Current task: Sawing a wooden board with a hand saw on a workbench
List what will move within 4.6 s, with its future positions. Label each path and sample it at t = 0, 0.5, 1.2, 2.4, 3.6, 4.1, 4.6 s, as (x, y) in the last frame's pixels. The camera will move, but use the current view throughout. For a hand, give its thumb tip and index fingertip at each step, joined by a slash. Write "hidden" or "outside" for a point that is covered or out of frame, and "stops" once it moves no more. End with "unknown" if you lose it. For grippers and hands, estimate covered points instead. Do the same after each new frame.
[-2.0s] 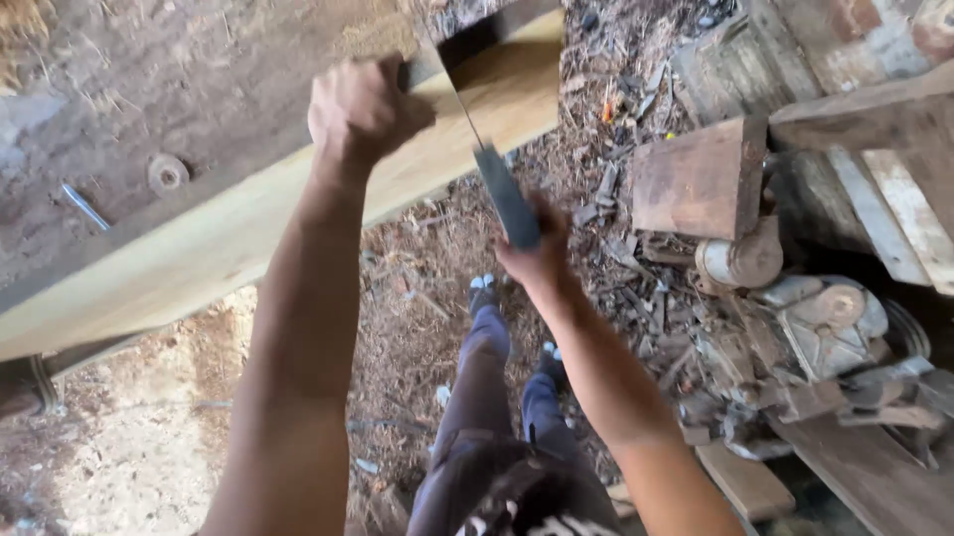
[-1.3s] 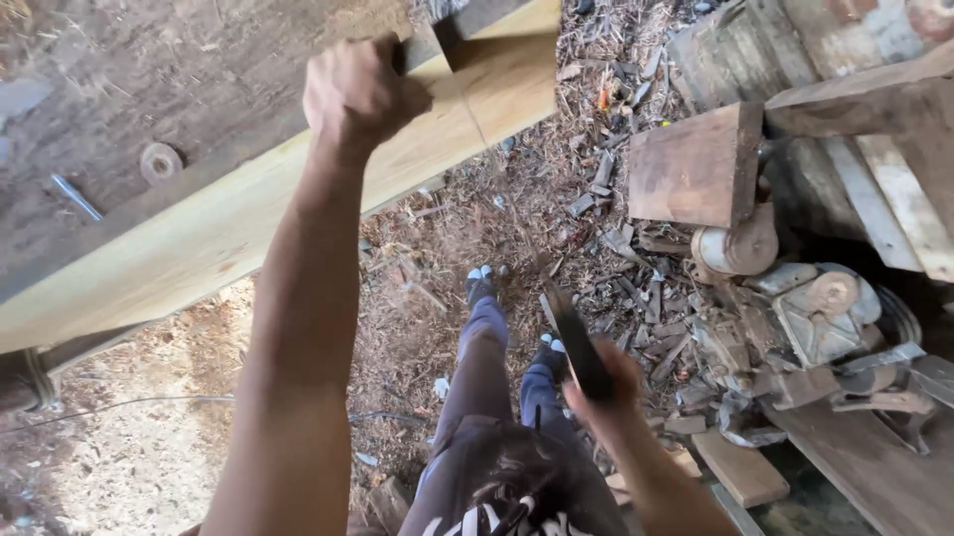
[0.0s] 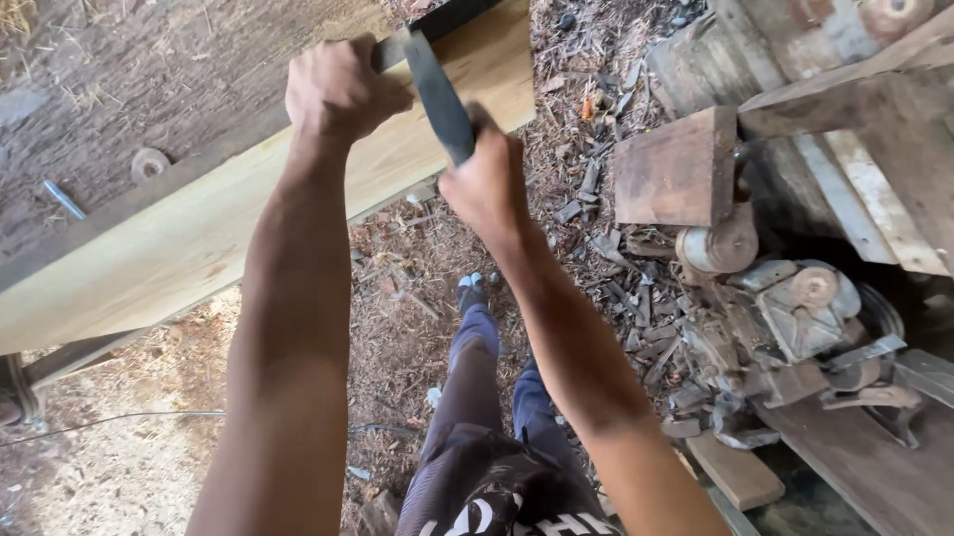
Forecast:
hand saw with dark handle: (417, 52) (509, 231) (535, 289) (440, 80) (433, 58) (431, 67) outside
wide pale wooden board: (246, 216) (249, 203) (253, 210) (242, 199) (217, 219) (200, 226) (200, 235)
left hand: (403, 100)/(373, 76) (394, 92)/(381, 76) (410, 105)/(385, 79) (382, 81)/(379, 79) (396, 89)/(378, 77) (386, 76)/(383, 74) (376, 76)/(383, 42)
right hand: (460, 170)/(459, 148) (554, 344)/(558, 337) (596, 436)/(592, 424) (485, 190)/(482, 186) (469, 190)/(480, 173) (516, 249)/(500, 255) (471, 149)/(442, 105)

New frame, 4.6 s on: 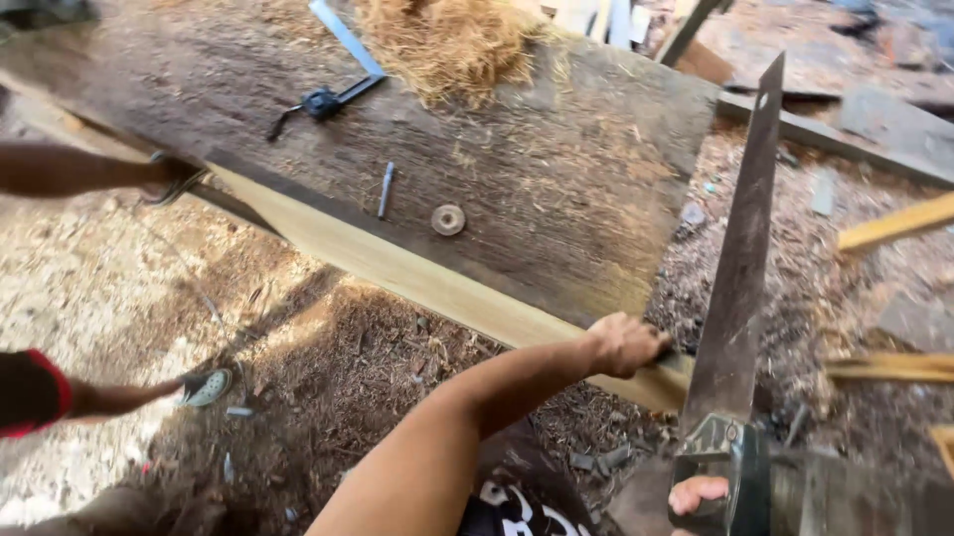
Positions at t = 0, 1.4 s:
hand saw with dark handle: (733, 313) (433, 53)
wide pale wooden board: (440, 290) (396, 291)
blue pen: (386, 191) (376, 220)
left hand: (641, 355)/(660, 343) (411, 202)/(404, 207)
right hand: (735, 533)/(728, 484) (429, 158)/(421, 127)

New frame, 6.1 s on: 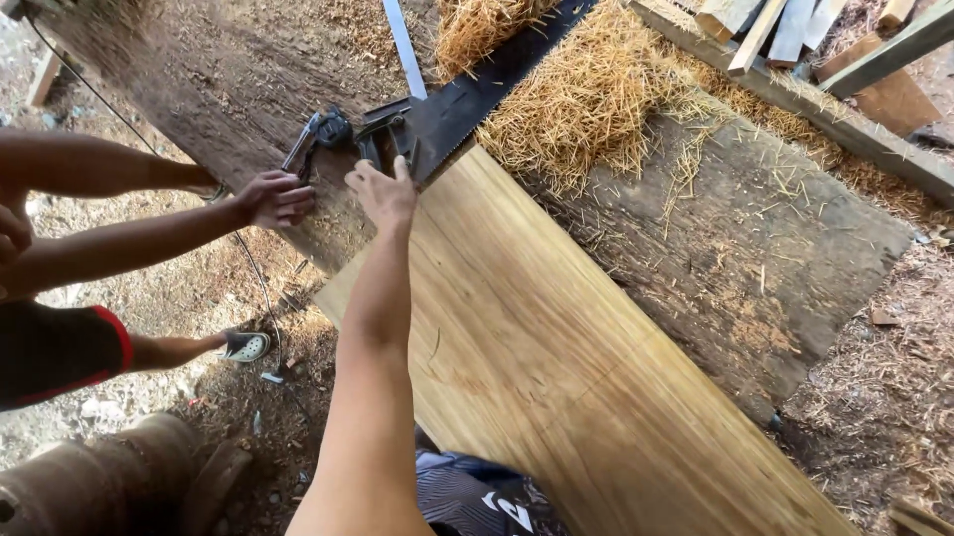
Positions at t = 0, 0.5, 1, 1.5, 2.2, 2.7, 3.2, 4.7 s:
hand saw with dark handle: (465, 101) (443, 93) (377, 103) (459, 137) outside outside outside outside
wide pale wooden board: (559, 365) (540, 385) (526, 401) (554, 386) outside (588, 464) (614, 459) (599, 429)
left hand: (406, 162)/(376, 169) (371, 156)/(368, 157) (316, 246)/(311, 233) (323, 213)/(308, 241) outside outside outside/(701, 479) outside

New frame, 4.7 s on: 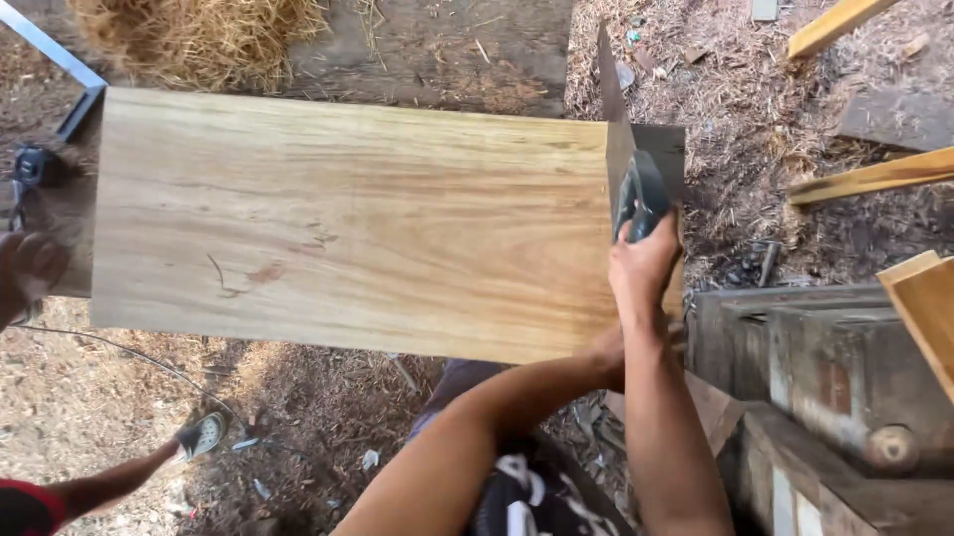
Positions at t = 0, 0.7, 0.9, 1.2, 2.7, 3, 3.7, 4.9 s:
hand saw with dark handle: (622, 149) (589, 112) (587, 118) (598, 97) (602, 187) (610, 279) (603, 313) (619, 127)
wide pale wooden board: (388, 231) (348, 221) (349, 241) (372, 211) stops
left hand: (636, 334)/(642, 302) (615, 313)/(625, 316) (630, 324)/(638, 332) (579, 285)/(597, 261) (548, 191)/(531, 152) (553, 190)/(534, 153) (558, 196)/(536, 157) (552, 200)/(534, 159)
right hand: (634, 213)/(646, 197) (611, 189)/(615, 180) (610, 190)/(611, 172) (605, 179)/(616, 151) (598, 292)/(610, 288) (615, 391)/(616, 396) (610, 436)/(614, 425) (611, 208)/(630, 188)

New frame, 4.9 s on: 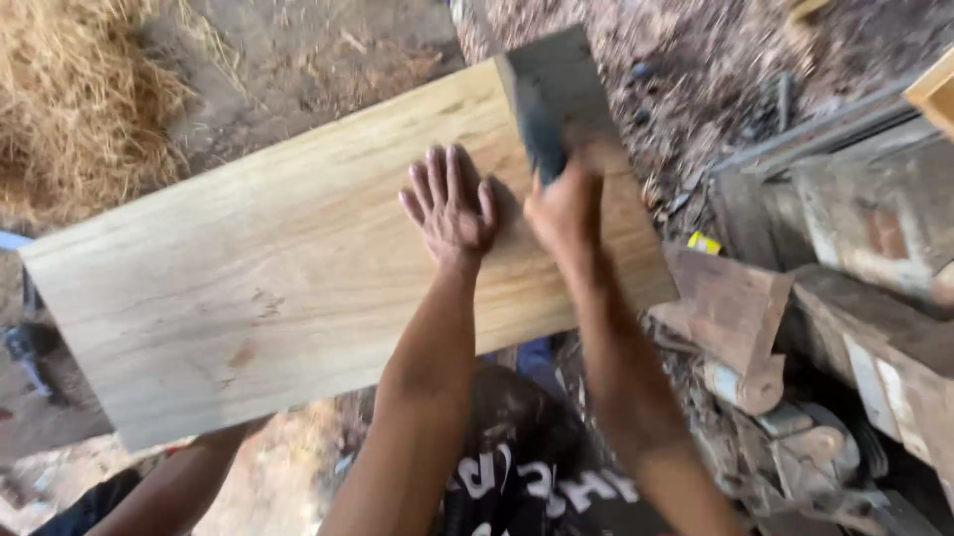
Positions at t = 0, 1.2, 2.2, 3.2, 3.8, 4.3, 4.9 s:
hand saw with dark handle: (516, 92) (569, 283) (470, 56) (475, 67) (474, 78) (501, 144) (499, 82)
left hand: (487, 190)/(451, 154) (482, 188)/(447, 153) (470, 187)/(434, 149) (472, 184)/(436, 148) (589, 287)/(597, 243) (498, 278)/(441, 181) (499, 279)/(443, 176)
right hand: (545, 186)/(557, 154) (615, 395)/(623, 399) (519, 158)/(523, 150) (511, 125)/(507, 92) (517, 110)/(493, 86) (531, 222)/(539, 199) (504, 158)/(513, 123)

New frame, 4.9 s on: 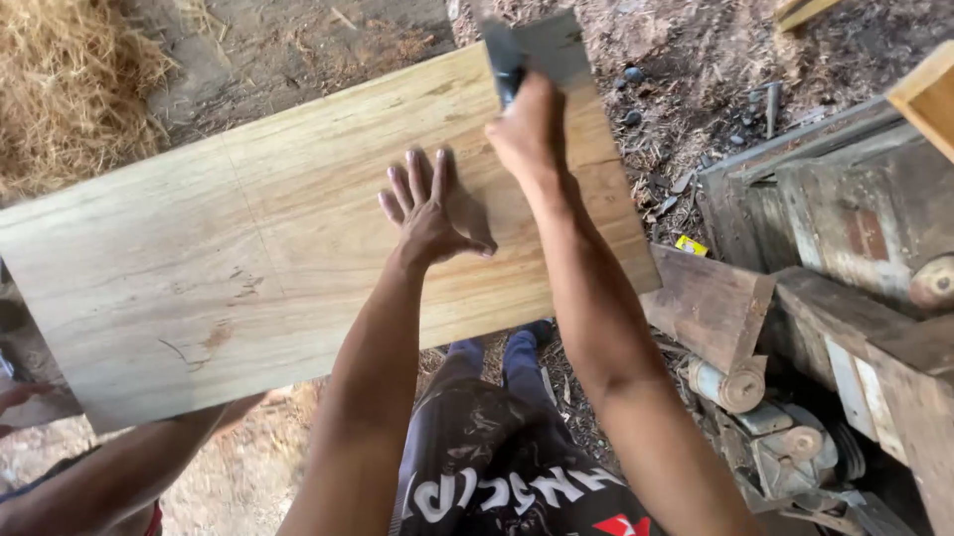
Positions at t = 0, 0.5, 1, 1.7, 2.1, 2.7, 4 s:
hand saw with dark handle: (499, 52) (556, 266) (528, 163) (504, 91) (511, 115) (471, 22) (486, 61)
right hand: (501, 132)/(512, 96) (589, 374)/(602, 341) (536, 253)/(557, 218) (525, 184)/(538, 148) (532, 215)/(556, 192) (509, 111)/(517, 55) (518, 146)/(524, 130)

